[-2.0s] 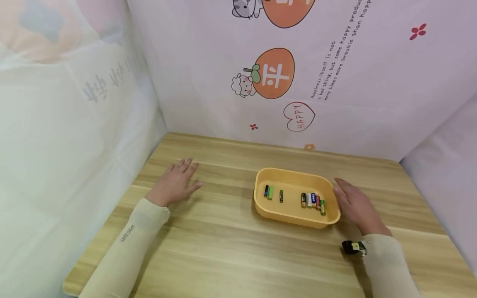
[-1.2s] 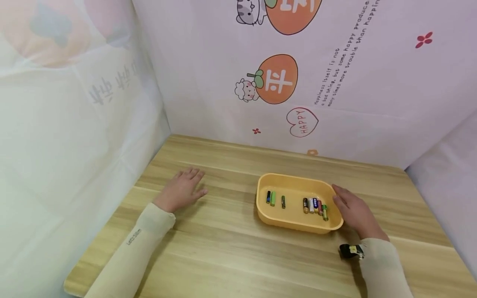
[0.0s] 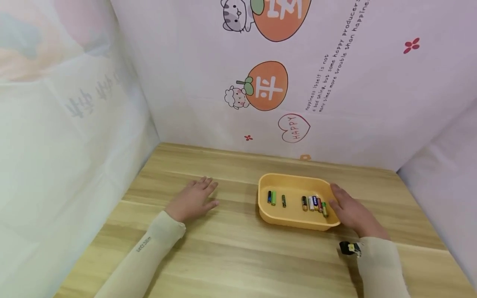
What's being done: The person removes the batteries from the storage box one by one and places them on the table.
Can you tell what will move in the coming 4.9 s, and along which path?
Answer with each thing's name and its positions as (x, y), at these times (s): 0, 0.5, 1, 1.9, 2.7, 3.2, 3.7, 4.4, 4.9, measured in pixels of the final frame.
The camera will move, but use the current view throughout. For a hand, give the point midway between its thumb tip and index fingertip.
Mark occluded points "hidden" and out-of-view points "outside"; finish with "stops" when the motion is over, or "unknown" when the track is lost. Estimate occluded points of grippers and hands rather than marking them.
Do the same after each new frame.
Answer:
left hand: (222, 194) (231, 195) (224, 189) (257, 194) (277, 188) (286, 181) (290, 180) (282, 189) (281, 194)

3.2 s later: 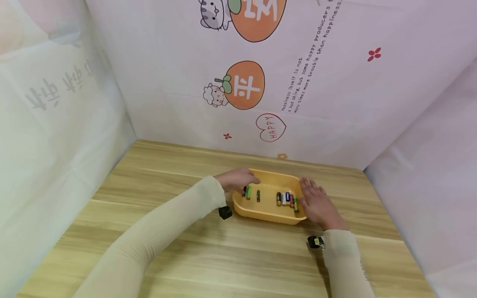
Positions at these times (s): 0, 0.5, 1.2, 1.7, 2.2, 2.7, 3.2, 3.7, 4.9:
blue and black battery: (244, 192) (244, 192) hidden hidden hidden hidden (254, 196) (257, 191) (253, 184)
light green battery: (249, 193) (249, 193) (249, 193) (256, 197) stops
left hand: (262, 178) (266, 178) (258, 186) (258, 192) (258, 191) (259, 193) (259, 192) (263, 190) (259, 184)

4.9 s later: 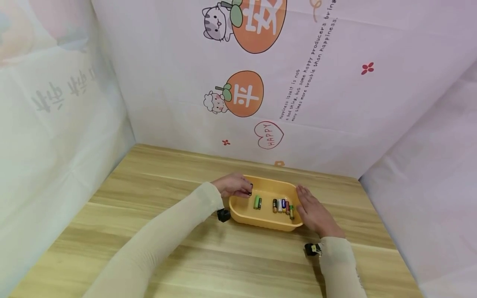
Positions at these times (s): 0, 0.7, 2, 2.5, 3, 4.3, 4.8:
blue and black battery: (251, 189) (249, 188) (230, 184) (223, 187) (214, 189) (204, 191) (200, 190)
left hand: (256, 190) (254, 189) (236, 184) (229, 186) (219, 188) (209, 190) (206, 190)

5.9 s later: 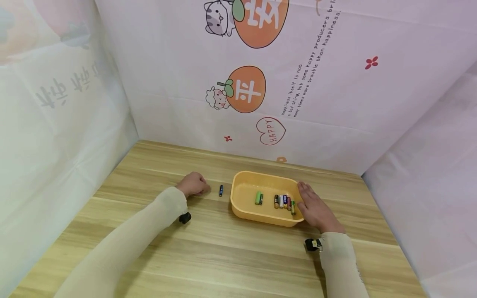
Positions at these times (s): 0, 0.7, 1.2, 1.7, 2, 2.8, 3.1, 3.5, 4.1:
blue and black battery: (221, 190) (209, 192) (199, 189) (200, 189) stops
left hand: (212, 190) (213, 190) (206, 188) (206, 188) (206, 187) (207, 187) (207, 181) (225, 177) (243, 181)

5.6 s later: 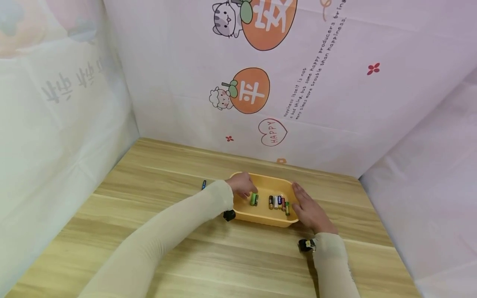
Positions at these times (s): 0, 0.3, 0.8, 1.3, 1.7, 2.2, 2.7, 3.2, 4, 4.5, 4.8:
light green battery: (253, 199) (253, 199) (252, 200) (252, 201) (251, 202) (249, 203) (250, 199) (249, 193) (237, 188) (227, 187) (221, 186)
left hand: (260, 193) (258, 195) (258, 194) (256, 195) (257, 198) (256, 199) (258, 198) (254, 190) (244, 184) (234, 183) (229, 182)

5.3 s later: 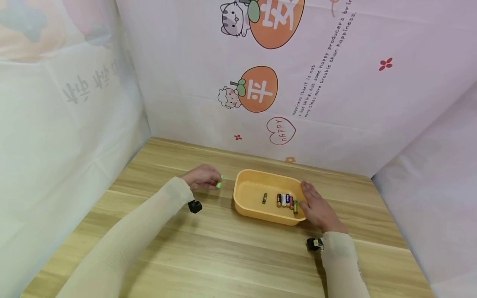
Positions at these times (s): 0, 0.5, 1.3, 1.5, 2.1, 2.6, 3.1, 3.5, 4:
light green battery: (219, 183) (214, 183) (208, 183) (207, 183) (205, 187) stops
left hand: (226, 180) (221, 179) (214, 180) (213, 181) (212, 184) stops

